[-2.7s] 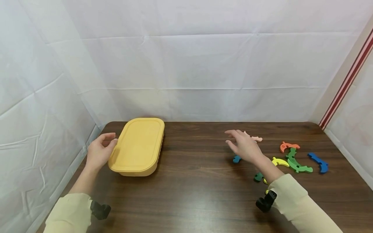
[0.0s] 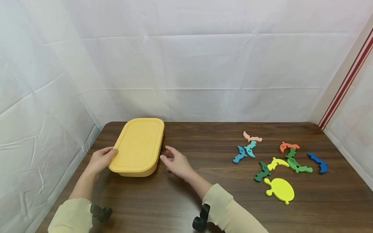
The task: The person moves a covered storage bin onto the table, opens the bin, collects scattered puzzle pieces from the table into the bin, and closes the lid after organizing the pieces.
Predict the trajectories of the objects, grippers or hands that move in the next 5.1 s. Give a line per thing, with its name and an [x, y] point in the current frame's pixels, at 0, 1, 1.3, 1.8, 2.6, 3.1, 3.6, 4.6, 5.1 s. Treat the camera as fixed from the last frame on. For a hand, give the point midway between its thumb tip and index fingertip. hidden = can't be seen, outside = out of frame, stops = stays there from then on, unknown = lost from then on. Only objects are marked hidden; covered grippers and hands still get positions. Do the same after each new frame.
yellow plastic storage bin: [139, 153] [140, 153] [141, 153] [146, 155] [152, 156] [156, 156] [162, 155] [173, 154] [178, 155]
yellow plastic bin lid: [139, 144] [140, 144] [142, 144] [146, 146] [152, 147] [156, 147] [162, 146] [173, 145] [178, 146]
left hand: [116, 146] [119, 147] [121, 147] [125, 149] [131, 151] [135, 152] [141, 151] [152, 150] [158, 150]
right hand: [162, 149] [157, 150] [158, 151] [162, 150] [168, 151] [172, 152] [177, 151] [189, 151] [194, 151]

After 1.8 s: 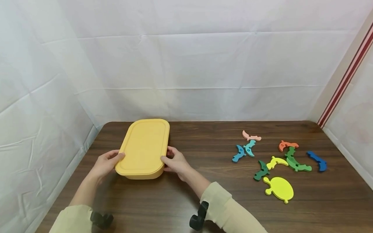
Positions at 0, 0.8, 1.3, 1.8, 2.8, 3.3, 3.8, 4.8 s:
yellow plastic storage bin: [145, 155] [151, 156] [155, 156] [161, 155] [172, 154] [177, 154] [182, 155] [193, 155]
yellow plastic bin lid: [145, 146] [151, 147] [155, 147] [161, 146] [172, 145] [177, 145] [182, 146] [193, 146]
left hand: [124, 150] [130, 151] [134, 152] [140, 151] [151, 150] [157, 150] [162, 151] [172, 151]
right hand: [161, 150] [167, 151] [171, 152] [176, 151] [188, 151] [193, 150] [198, 151] [209, 152]

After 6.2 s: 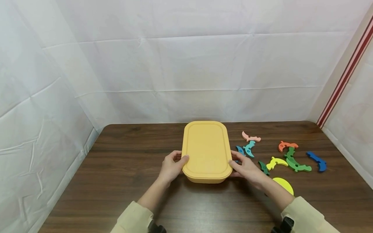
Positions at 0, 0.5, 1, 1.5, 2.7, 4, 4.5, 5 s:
left hand: [184, 153] [184, 152] [184, 152] [182, 149] [191, 166] [191, 166] [191, 163] [189, 161]
right hand: [221, 153] [222, 154] [223, 154] [225, 152] [218, 166] [216, 167] [216, 164] [216, 162]

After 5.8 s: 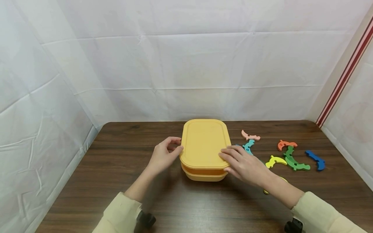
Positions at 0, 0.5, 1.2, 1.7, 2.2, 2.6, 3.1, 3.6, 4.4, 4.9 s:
right hand: [216, 159] [216, 158] [217, 158] [217, 159] [222, 149] [224, 142] [227, 138] [224, 140] [223, 140] [220, 139]

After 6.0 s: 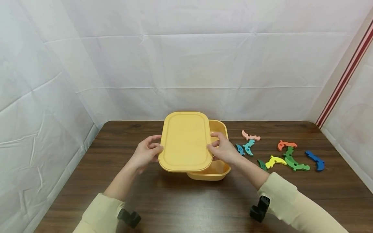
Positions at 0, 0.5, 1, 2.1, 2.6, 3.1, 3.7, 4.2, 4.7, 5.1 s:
yellow plastic bin lid: [186, 140] [176, 140] [166, 141] [147, 143] [142, 146] [138, 150] [138, 157] [139, 160] stops
left hand: [161, 140] [151, 141] [142, 141] [123, 144] [118, 147] [115, 151] [116, 158] [117, 161] [116, 163] [116, 164]
right hand: [204, 139] [194, 138] [185, 137] [167, 139] [163, 142] [159, 146] [160, 153] [160, 157] [160, 161] [160, 163]

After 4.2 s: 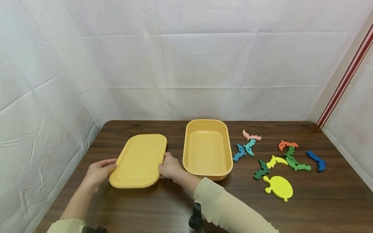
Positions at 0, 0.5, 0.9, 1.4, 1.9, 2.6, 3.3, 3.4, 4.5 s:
left hand: [118, 161] [117, 163] [117, 164] [117, 167] [117, 166] [118, 158] [127, 151] [130, 150] [155, 144]
right hand: [161, 156] [161, 161] [161, 163] [159, 163] [157, 161] [155, 164] [158, 162] [160, 161] [185, 151]

